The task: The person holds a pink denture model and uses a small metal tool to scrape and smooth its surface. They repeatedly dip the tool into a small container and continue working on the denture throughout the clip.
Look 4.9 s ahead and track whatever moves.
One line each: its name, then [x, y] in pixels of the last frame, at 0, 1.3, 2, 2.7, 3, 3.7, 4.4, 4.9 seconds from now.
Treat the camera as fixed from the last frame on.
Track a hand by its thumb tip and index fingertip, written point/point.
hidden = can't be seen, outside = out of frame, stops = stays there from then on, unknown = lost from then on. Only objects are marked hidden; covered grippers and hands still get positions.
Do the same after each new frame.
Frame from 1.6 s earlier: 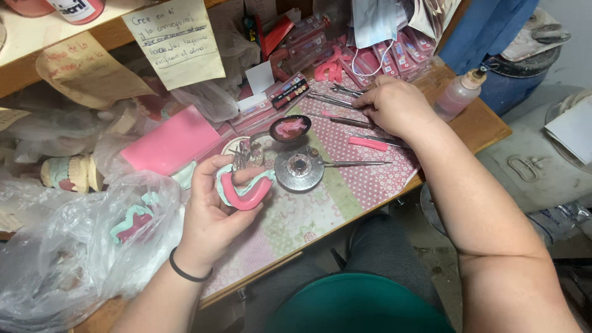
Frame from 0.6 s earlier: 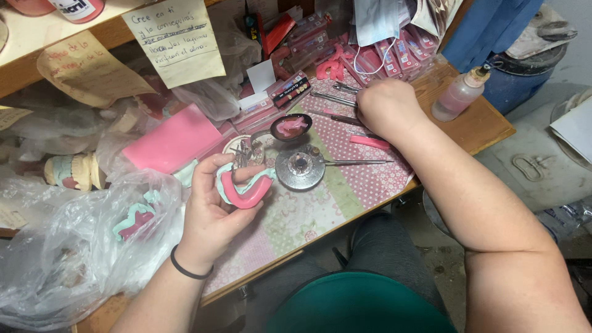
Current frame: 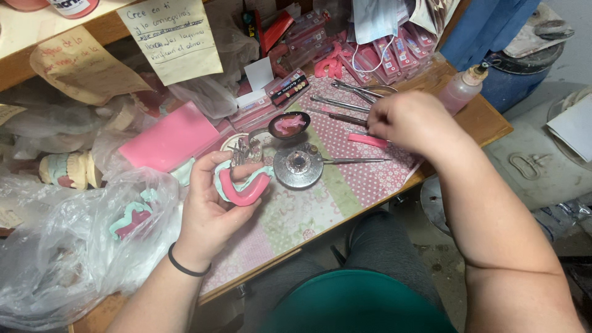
pink wax denture on mint-green model: [243, 185] [256, 183] [261, 183] [241, 166] [243, 166] [257, 178] [263, 180] [261, 181]
thin metal wax spatula: [356, 161] [339, 170] [342, 154] [341, 153] [341, 151] [347, 128] [328, 174] [328, 176]
left hand: [257, 200]/[227, 155] [266, 201]/[242, 163] [261, 204]/[249, 162] [246, 177]/[233, 143] [251, 183]/[231, 143] [253, 199]/[244, 154] [254, 198]/[256, 162] [255, 198]/[255, 162]
right hand: [372, 128]/[377, 126] [326, 162]/[333, 149] [345, 147]/[330, 150] [348, 145]/[331, 148] [348, 145]/[332, 148] [352, 120]/[341, 124] [330, 169]/[323, 172] [327, 174]/[315, 177]

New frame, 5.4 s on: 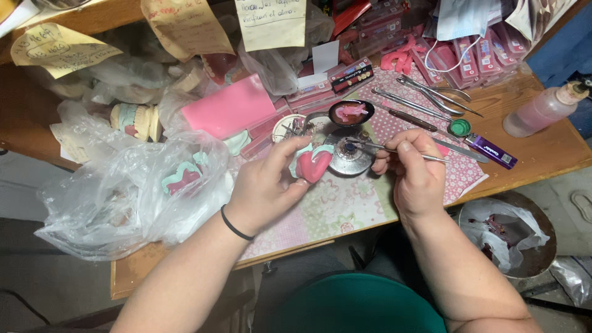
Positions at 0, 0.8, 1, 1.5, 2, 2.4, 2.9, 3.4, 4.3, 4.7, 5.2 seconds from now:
thin metal wax spatula: [396, 151] [397, 152] [397, 152] [398, 153] [398, 154] [398, 153] [398, 154] [397, 153] [397, 160] [375, 176] [377, 177]
right hand: [401, 142]/[390, 146] [401, 145]/[391, 148] [401, 145]/[391, 147] [401, 146]/[391, 149] [401, 146]/[391, 148] [401, 147]/[391, 149] [400, 146]/[390, 148] [400, 147]/[390, 149] [396, 153]/[382, 154] [371, 174]/[356, 171] [371, 175]/[356, 174]

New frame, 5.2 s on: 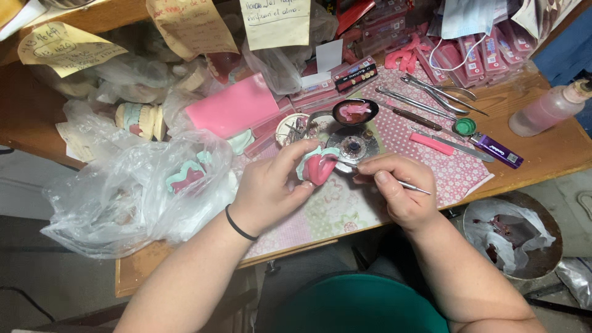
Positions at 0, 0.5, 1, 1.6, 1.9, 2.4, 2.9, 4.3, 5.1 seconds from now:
thin metal wax spatula: [380, 176] [375, 181] [377, 183] [374, 182] [376, 177] [406, 127] [412, 132] [406, 136] [369, 181]
right hand: [375, 174]/[360, 173] [375, 178]/[359, 177] [374, 182]/[358, 181] [374, 178]/[357, 177] [373, 178]/[358, 174] [412, 122]/[405, 120] [420, 126]/[408, 123] [408, 132]/[400, 129] [369, 184]/[363, 180]

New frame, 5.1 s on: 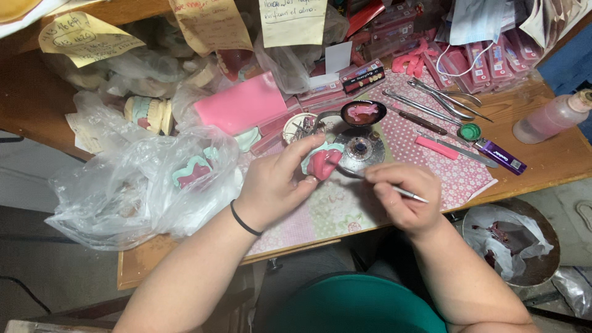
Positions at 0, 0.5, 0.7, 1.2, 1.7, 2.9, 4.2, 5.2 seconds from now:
thin metal wax spatula: [376, 181] [386, 173] [390, 176] [409, 140] [372, 182] [388, 179] [367, 197] [376, 184]
right hand: [376, 184]/[370, 180] [387, 176]/[379, 171] [385, 177]/[375, 174] [413, 135]/[405, 134] [372, 186]/[362, 179] [378, 179]/[370, 170] [361, 208]/[351, 191] [374, 189]/[364, 179]

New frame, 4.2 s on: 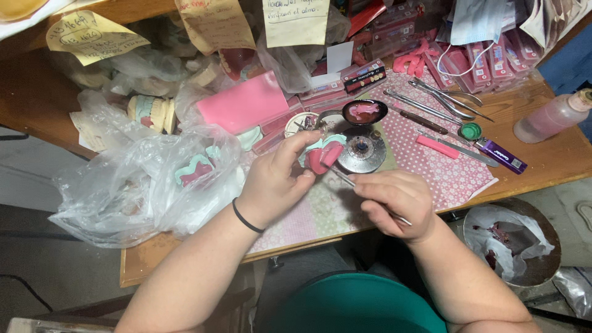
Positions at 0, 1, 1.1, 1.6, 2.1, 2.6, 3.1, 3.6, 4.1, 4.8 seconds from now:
thin metal wax spatula: [368, 194] [377, 182] [371, 185] [366, 183] [409, 140] [384, 187] [368, 193] [364, 195] [369, 182] [403, 163]
left hand: [309, 172]/[315, 135] [308, 172]/[313, 135] [308, 173]/[314, 135] [309, 173]/[315, 135] [308, 171]/[310, 137] [312, 171]/[309, 142] [314, 169]/[309, 142] [310, 170]/[309, 141] [308, 170]/[311, 139] [313, 170]/[301, 142]
right hand: [363, 205]/[352, 188] [376, 187]/[365, 176] [370, 192]/[357, 181] [364, 190]/[354, 179] [412, 137]/[405, 134] [384, 202]/[374, 182] [363, 208]/[352, 192] [359, 209]/[350, 193] [364, 195]/[354, 177] [405, 153]/[390, 160]

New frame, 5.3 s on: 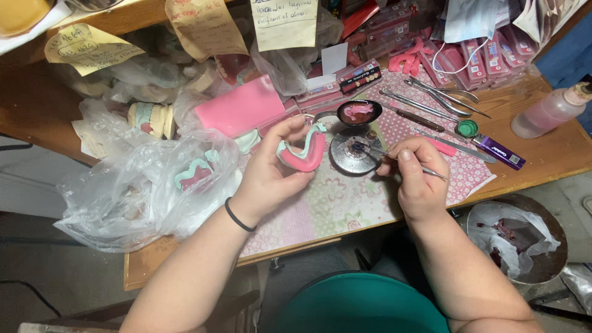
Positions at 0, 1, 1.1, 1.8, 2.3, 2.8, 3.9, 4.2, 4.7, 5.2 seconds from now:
pink wax denture on mint-green model: [302, 150] [306, 151] [306, 151] [309, 154] [314, 157] stops
thin metal wax spatula: [401, 162] [402, 162] [402, 162] [400, 162] [361, 190] [354, 198] [354, 190] [352, 197] [355, 196] [353, 189]
left hand: [307, 171]/[296, 120] [309, 171]/[304, 123] [309, 171]/[303, 124] [311, 173]/[311, 130] [311, 176]/[317, 135] stops
right hand: [403, 150]/[391, 157] [404, 151]/[391, 159] [404, 151]/[392, 158] [402, 153]/[390, 160] [366, 202]/[351, 192] [354, 207]/[339, 194] [352, 199]/[340, 192] [350, 205]/[338, 196] [350, 203]/[339, 195] [351, 197]/[341, 191]

